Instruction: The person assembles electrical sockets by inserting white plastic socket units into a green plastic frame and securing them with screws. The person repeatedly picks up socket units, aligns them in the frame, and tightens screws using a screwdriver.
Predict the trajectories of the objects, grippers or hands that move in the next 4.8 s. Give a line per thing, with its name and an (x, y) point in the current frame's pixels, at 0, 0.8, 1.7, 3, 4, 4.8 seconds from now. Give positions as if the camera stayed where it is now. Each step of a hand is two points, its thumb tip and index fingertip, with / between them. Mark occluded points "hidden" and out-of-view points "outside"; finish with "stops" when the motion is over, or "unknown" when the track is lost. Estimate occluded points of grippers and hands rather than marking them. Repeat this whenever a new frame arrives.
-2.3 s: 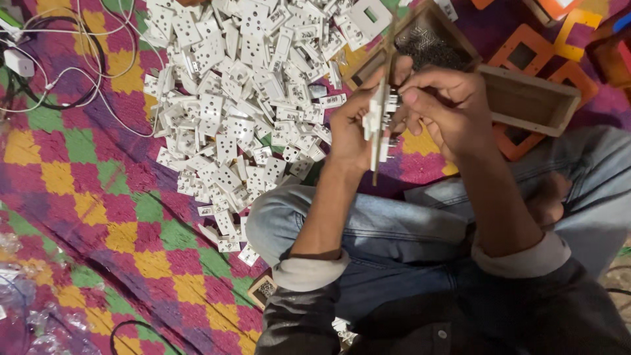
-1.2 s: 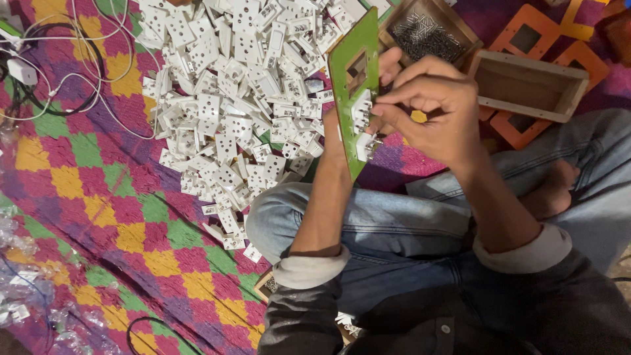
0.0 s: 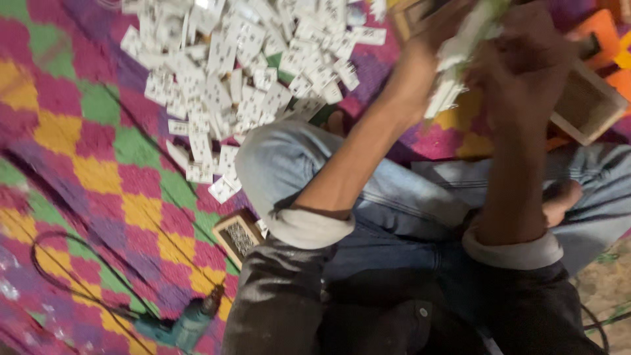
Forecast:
green plastic socket frame: (465, 54) (546, 90) (491, 63) (464, 48) (466, 42) (494, 48)
white socket unit: hidden hidden (604, 37) outside outside (519, 1)
left hand: (451, 17)/(479, 6) (549, 19)/(566, 12) (491, 43)/outside (455, 13)/outside (464, 8)/outside (493, 28)/outside
right hand: (482, 51)/(488, 35) (362, 72)/(356, 41) (571, 57)/outside (515, 26)/(518, 15) (537, 38)/(529, 12) (543, 40)/(544, 27)

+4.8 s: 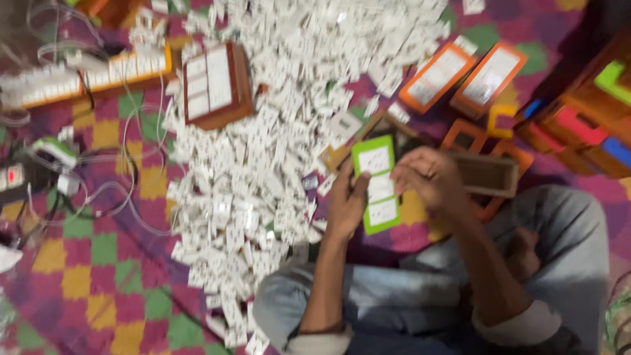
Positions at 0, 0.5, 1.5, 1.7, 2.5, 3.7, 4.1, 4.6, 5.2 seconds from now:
green plastic socket frame: (377, 184) (383, 188) (389, 197) (386, 195) (328, 179) (351, 211) (346, 211) stops
white socket unit: (374, 160) (382, 164) (391, 171) (386, 170) (313, 158) (351, 189) (342, 187) stops
left hand: (368, 176)/(365, 155) (376, 180)/(372, 156) (385, 183)/(387, 160) (382, 180)/(389, 161) (300, 168)/(292, 154) (347, 181)/(367, 164) (338, 178)/(357, 160) (335, 177)/(356, 161) (328, 174)/(357, 160)
right hand: (399, 173)/(397, 165) (386, 174)/(381, 169) (387, 176)/(384, 173) (386, 176)/(398, 172) (371, 196)/(371, 185) (372, 185)/(364, 179) (366, 186)/(364, 180) (363, 193)/(362, 188) (362, 194)/(359, 183)

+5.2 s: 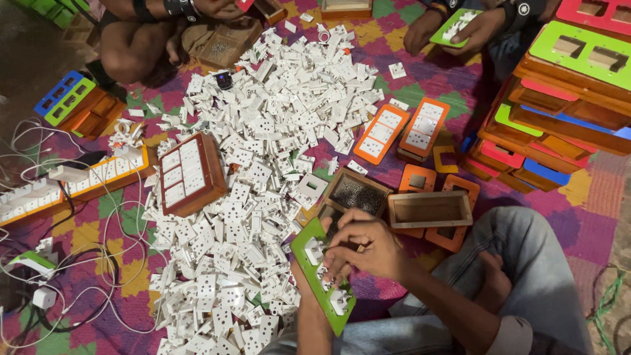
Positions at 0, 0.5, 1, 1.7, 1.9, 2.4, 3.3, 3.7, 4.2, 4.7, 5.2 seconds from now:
green plastic socket frame: (323, 275) (326, 277) (324, 274) (326, 244) (324, 238) (324, 237) (329, 235) (332, 233) (337, 236) (338, 237) (325, 246)
white socket unit: (314, 250) (317, 252) (314, 248) (303, 225) (299, 220) (301, 219) (320, 219) (328, 219) (331, 217) (334, 218) (308, 220)
left hand: (301, 238)/(326, 220) (307, 238)/(331, 218) (295, 237)/(330, 217) (299, 231)/(308, 221) (304, 227)/(298, 216) (308, 224)/(295, 216) (330, 224)/(313, 217) (337, 225)/(317, 215) (341, 223)/(320, 211) (343, 223)/(321, 211) (310, 222)/(310, 213)
right hand: (332, 253)/(327, 243) (332, 254)/(326, 243) (333, 251)/(328, 242) (358, 199)/(355, 197) (364, 197)/(364, 198) (365, 199)/(355, 195) (357, 211)/(355, 209) (348, 217)/(345, 214) (352, 216)/(348, 214) (352, 215)/(357, 202) (352, 235)/(352, 236)

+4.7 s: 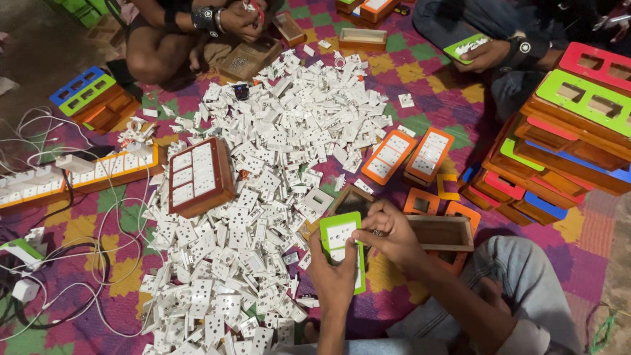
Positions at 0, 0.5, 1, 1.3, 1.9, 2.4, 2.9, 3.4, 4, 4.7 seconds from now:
green plastic socket frame: (344, 254) (330, 263) (326, 270) (334, 280) (338, 285) (337, 284) (338, 283) stops
white socket unit: (341, 235) (315, 235) (314, 242) (331, 246) (338, 248) (341, 246) (340, 246) (338, 246) (344, 248) (338, 246)
left hand: (350, 241)/(329, 227) (317, 236)/(317, 228) (305, 241)/(316, 252) (322, 244)/(336, 254) (331, 244)/(341, 257) (334, 243)/(343, 257) (333, 243)/(343, 256) (329, 243)/(342, 253) (335, 244)/(346, 255) (328, 243)/(343, 254)
right hand: (358, 234)/(365, 222) (351, 256)/(351, 257) (349, 255)/(344, 247) (348, 249)/(344, 245) (355, 252)/(349, 248) (356, 250)/(352, 245) (353, 252)/(348, 242) (353, 250)/(348, 242) (358, 247)/(351, 245) (350, 255)/(346, 243)

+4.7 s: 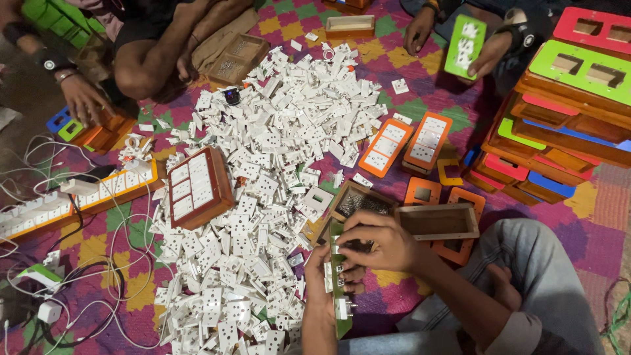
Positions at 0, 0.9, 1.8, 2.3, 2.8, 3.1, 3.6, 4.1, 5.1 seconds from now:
right hand: (346, 253)/(341, 242) (344, 250)/(341, 241) (341, 248)/(340, 239) (339, 249)/(338, 241) (339, 250)/(339, 239) (338, 248)/(337, 240) (339, 246)/(340, 236) stops

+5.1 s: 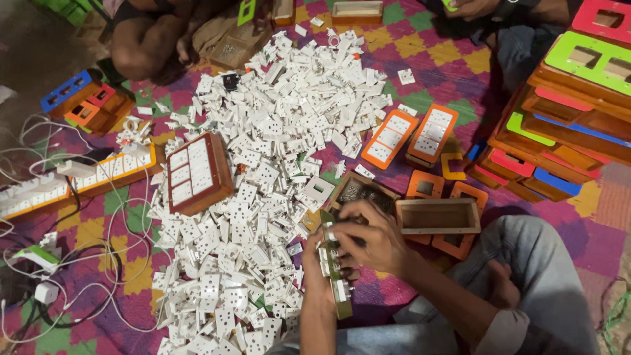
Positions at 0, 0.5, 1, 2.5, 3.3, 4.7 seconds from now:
green plastic socket frame: (335, 264) (332, 263) (327, 248) (298, 247) (278, 246) (316, 227)
white socket unit: (329, 233) (326, 232) (306, 223) (273, 235) (251, 238) (310, 214)
left hand: (318, 232)/(334, 243) (317, 228)/(333, 244) (308, 235)/(317, 228) (287, 241)/(278, 234) (265, 243)/(261, 236) (322, 232)/(298, 219)
right hand: (339, 234)/(335, 226) (338, 230)/(334, 222) (359, 247)/(350, 237) (355, 247)/(342, 241) (339, 274)/(337, 271) (340, 231)/(336, 224)

